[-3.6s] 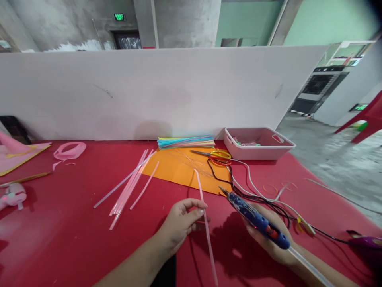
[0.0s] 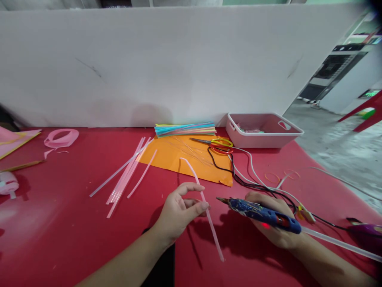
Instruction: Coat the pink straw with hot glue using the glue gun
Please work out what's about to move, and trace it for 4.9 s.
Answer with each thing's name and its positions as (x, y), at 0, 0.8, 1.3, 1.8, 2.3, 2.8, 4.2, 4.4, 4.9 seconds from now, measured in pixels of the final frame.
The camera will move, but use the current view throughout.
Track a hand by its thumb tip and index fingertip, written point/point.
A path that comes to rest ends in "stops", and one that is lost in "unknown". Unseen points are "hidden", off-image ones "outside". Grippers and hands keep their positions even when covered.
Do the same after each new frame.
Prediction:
pink straw: (205, 203) (209, 211) (210, 211) (211, 214) (199, 207) (186, 188) (200, 211) (200, 208) (188, 208)
blue hot glue gun: (261, 214) (248, 218) (249, 216) (250, 213) (269, 208) (267, 208) (256, 232) (254, 239) (259, 231)
left hand: (212, 204)/(200, 191) (215, 219)/(206, 182) (218, 223)/(209, 181) (219, 225)/(210, 184) (205, 204)/(198, 174) (191, 184)/(185, 179) (197, 193)/(193, 184) (197, 193)/(191, 182) (196, 190)/(193, 184)
right hand: (250, 213)/(247, 212) (243, 221)/(237, 218) (241, 218)/(238, 218) (241, 213)/(238, 215) (251, 205)/(249, 207) (250, 205)/(247, 205) (252, 241)/(242, 230) (256, 252)/(240, 235) (248, 235)/(242, 225)

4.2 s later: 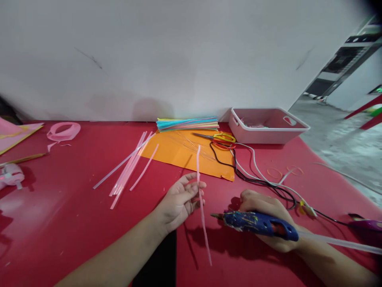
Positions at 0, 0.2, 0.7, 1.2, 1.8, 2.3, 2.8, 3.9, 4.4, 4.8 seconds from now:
pink straw: (201, 204) (201, 200) (189, 201) (194, 183) (195, 175) (197, 184) stops
blue hot glue gun: (258, 224) (256, 231) (260, 224) (260, 225) (256, 230) (246, 232) stops
left hand: (199, 187)/(195, 178) (199, 186)/(192, 176) (198, 183)/(195, 177) (196, 181)/(196, 181) (199, 180)/(194, 180) (202, 182)/(197, 183) (205, 184)/(200, 186) stops
right hand: (254, 233)/(243, 222) (257, 243)/(241, 227) (249, 227)/(243, 218) (249, 227)/(244, 220) (250, 238)/(241, 225) (248, 245)/(235, 229) stops

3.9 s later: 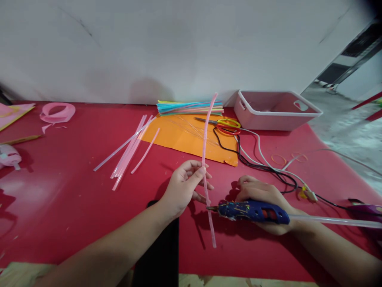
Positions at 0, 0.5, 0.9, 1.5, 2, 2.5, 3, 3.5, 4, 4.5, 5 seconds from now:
pink straw: (204, 169) (202, 168) (202, 168) (202, 168) (203, 168) (204, 169) (206, 170) (206, 177) (201, 171) stops

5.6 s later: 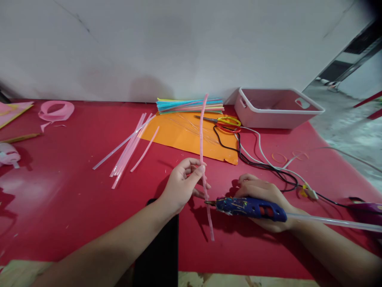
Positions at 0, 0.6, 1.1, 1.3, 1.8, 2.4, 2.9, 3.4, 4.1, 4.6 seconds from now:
right hand: (247, 218)/(238, 206) (244, 216)/(237, 205) (254, 227)/(239, 211) (253, 224)/(237, 210) (251, 220)/(238, 208) (249, 218)/(239, 205) (252, 225)/(237, 210) (248, 218)/(238, 207) stops

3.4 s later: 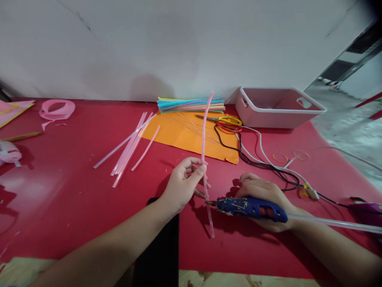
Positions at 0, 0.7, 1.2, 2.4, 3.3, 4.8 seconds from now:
pink straw: (203, 164) (204, 165) (203, 165) (205, 167) (197, 169) (199, 168)
blue hot glue gun: (249, 208) (249, 206) (249, 207) (250, 207) (229, 183) (238, 183)
left hand: (208, 165)/(204, 167) (209, 165)/(204, 167) (210, 165)/(204, 168) (210, 167)/(206, 169) (192, 157)/(193, 156) (210, 167)/(200, 177)
right hand: (249, 217)/(239, 206) (248, 216)/(239, 205) (248, 217)/(239, 206) (247, 214)/(238, 205) (254, 182)/(238, 178) (212, 203)/(217, 214)

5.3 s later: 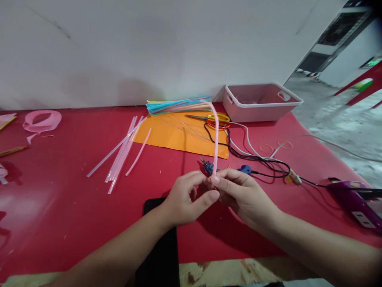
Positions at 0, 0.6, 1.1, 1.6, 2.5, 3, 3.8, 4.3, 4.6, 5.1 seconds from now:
pink straw: (215, 159) (220, 150) (232, 140) (240, 135) (215, 166) (208, 157) (211, 163) stops
blue hot glue gun: (221, 171) (221, 171) (221, 171) (221, 171) (221, 171) (222, 180) (254, 182) (253, 185) (252, 187) (251, 190)
left hand: (218, 189)/(207, 195) (210, 183)/(197, 195) (212, 184)/(203, 199) (215, 197)/(204, 207) (207, 182)/(205, 191) (202, 176)/(203, 182) (207, 176)/(206, 185) stops
right hand: (213, 179)/(212, 185) (213, 160)/(227, 175) (227, 139)/(241, 149) (241, 123)/(252, 132) (216, 155)/(223, 168) (243, 182)/(223, 172) (238, 185)/(238, 186) (238, 190)/(237, 187) (238, 190)/(235, 183) (239, 191)/(234, 183)

